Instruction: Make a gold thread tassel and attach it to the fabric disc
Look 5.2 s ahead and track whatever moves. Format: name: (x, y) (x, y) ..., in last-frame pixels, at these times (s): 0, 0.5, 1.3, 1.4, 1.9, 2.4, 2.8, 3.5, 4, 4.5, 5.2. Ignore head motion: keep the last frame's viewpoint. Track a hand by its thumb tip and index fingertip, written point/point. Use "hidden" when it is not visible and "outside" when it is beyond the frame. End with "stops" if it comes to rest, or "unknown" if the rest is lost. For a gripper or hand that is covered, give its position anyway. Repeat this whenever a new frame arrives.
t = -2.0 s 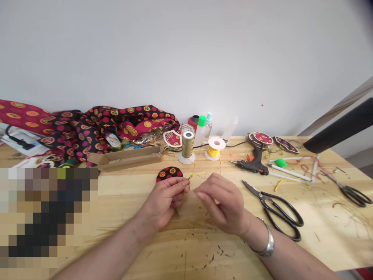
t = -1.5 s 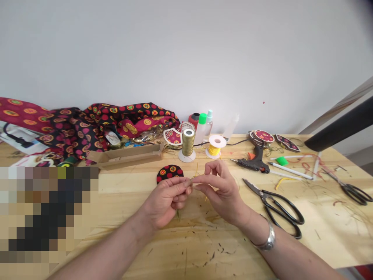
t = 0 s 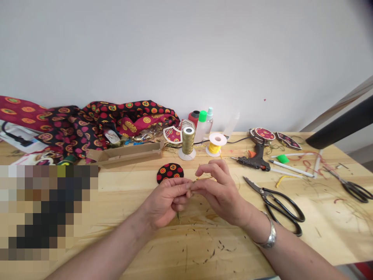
right hand: (201, 185)/(193, 190) (200, 186)/(196, 190) (202, 184)/(198, 190) (203, 184)/(198, 190) (204, 185)/(200, 190) (205, 184)/(202, 189) (206, 184)/(203, 190) (202, 185)/(202, 190) (201, 184)/(199, 190) (200, 183)/(196, 189) (201, 183)/(193, 187)

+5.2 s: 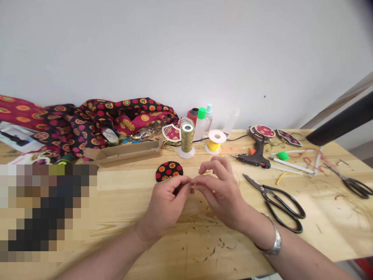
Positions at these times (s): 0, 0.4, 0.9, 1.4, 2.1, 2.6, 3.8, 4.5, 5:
gold thread tassel with yellow cord: (191, 184) (190, 184) (190, 183) (191, 183) (190, 181) (189, 179) (188, 176) (190, 177) (187, 176)
left hand: (190, 184)/(196, 188) (189, 183)/(194, 186) (188, 185)/(192, 186) (188, 184)/(192, 186) (188, 182)/(192, 185) (188, 180)/(192, 185) (186, 178)/(188, 185) (188, 179)/(193, 179) (185, 177)/(189, 181)
right hand: (200, 181)/(192, 185) (199, 183)/(192, 184) (197, 184)/(192, 185) (196, 185)/(192, 185) (198, 185)/(191, 188) (199, 186)/(192, 188) (199, 179)/(194, 181) (192, 188)/(187, 191) (193, 193)/(203, 204)

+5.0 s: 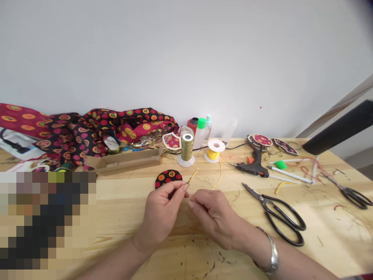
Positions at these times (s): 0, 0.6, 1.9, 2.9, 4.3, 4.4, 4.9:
left hand: (185, 187)/(188, 190) (186, 186)/(188, 189) (192, 190)/(191, 199) (191, 190)/(194, 201) (195, 190)/(195, 191) (190, 186)/(192, 185) (192, 189)/(195, 187)
right hand: (193, 203)/(202, 215) (197, 208)/(208, 217) (201, 194)/(188, 190) (198, 188)/(192, 193) (194, 185)/(195, 190) (195, 184)/(196, 189) (196, 187)/(194, 189)

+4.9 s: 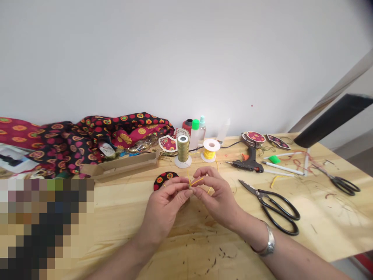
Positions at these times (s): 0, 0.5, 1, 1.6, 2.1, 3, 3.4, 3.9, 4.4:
gold thread tassel with yellow cord: (191, 189) (186, 195) (185, 196) (184, 195) (184, 195) (186, 196) (185, 198) (186, 195) (187, 183)
left hand: (190, 190)/(193, 187) (190, 188)/(191, 190) (186, 184)/(187, 187) (183, 181)/(185, 182) (181, 179)/(184, 180) (187, 184)/(189, 190) (185, 184)/(186, 191) (187, 187)/(191, 186) (175, 177)/(179, 177)
right hand: (194, 187)/(192, 189) (197, 184)/(187, 182) (187, 195)/(186, 195) (189, 192)/(188, 197) (190, 194)/(193, 199) (191, 205)/(194, 212) (190, 208)/(195, 213) (188, 199)/(179, 189) (196, 182)/(194, 192)

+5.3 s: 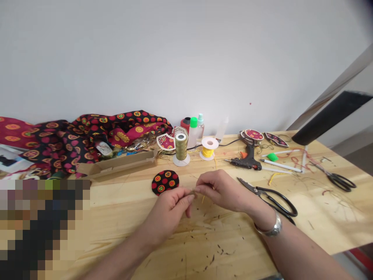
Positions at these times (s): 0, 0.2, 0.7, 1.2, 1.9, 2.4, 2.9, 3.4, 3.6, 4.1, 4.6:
gold thread tassel with yellow cord: (194, 192) (194, 184) (192, 184) (192, 183) (184, 176) (180, 172) (179, 172) (182, 178) (182, 178) (187, 184) (195, 196)
large black scissors: (266, 196) (266, 196) (264, 197) (266, 200) (229, 158) (213, 180) (218, 192) (206, 196) (206, 196) (216, 177) (225, 172)
left hand: (195, 195)/(199, 206) (193, 191)/(197, 199) (192, 188)/(196, 192) (191, 186)/(194, 189) (183, 180)/(185, 182) (179, 176)/(184, 179) (178, 176)/(181, 181) (183, 179)/(186, 182) (183, 181)/(186, 186) (168, 175)/(192, 176) (184, 187)/(192, 176)
right hand: (197, 188)/(200, 196) (202, 173)/(205, 182) (267, 200)/(266, 199) (272, 206)/(267, 200) (218, 168)/(226, 168) (209, 197)/(204, 185) (214, 209)/(225, 203) (199, 215)/(213, 204) (199, 215)/(212, 204) (201, 195)/(210, 188) (205, 184)/(212, 177)

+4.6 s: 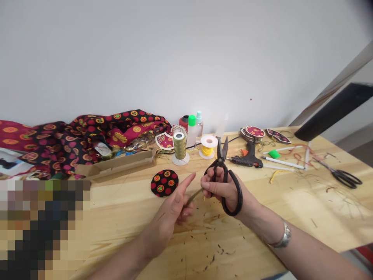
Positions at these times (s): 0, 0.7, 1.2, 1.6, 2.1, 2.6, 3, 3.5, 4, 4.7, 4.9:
gold thread tassel with yellow cord: (194, 196) (189, 203) (194, 200) (198, 197) (190, 184) (196, 189) (196, 187) (196, 187) (198, 190) (190, 188) (194, 194)
large black scissors: (223, 173) (205, 200) (210, 197) (212, 188) (212, 183) (218, 176) (223, 171) (215, 177) (220, 173) (212, 182) (214, 183)
right hand: (203, 184)/(211, 177) (201, 210)/(200, 202) (207, 202)/(204, 198) (206, 193)/(207, 191) (199, 201)/(204, 190) (203, 189)/(208, 183) (206, 180)/(212, 176) (197, 199)/(205, 186) (203, 189)/(208, 179) (195, 198)/(205, 188) (196, 198)/(207, 187)

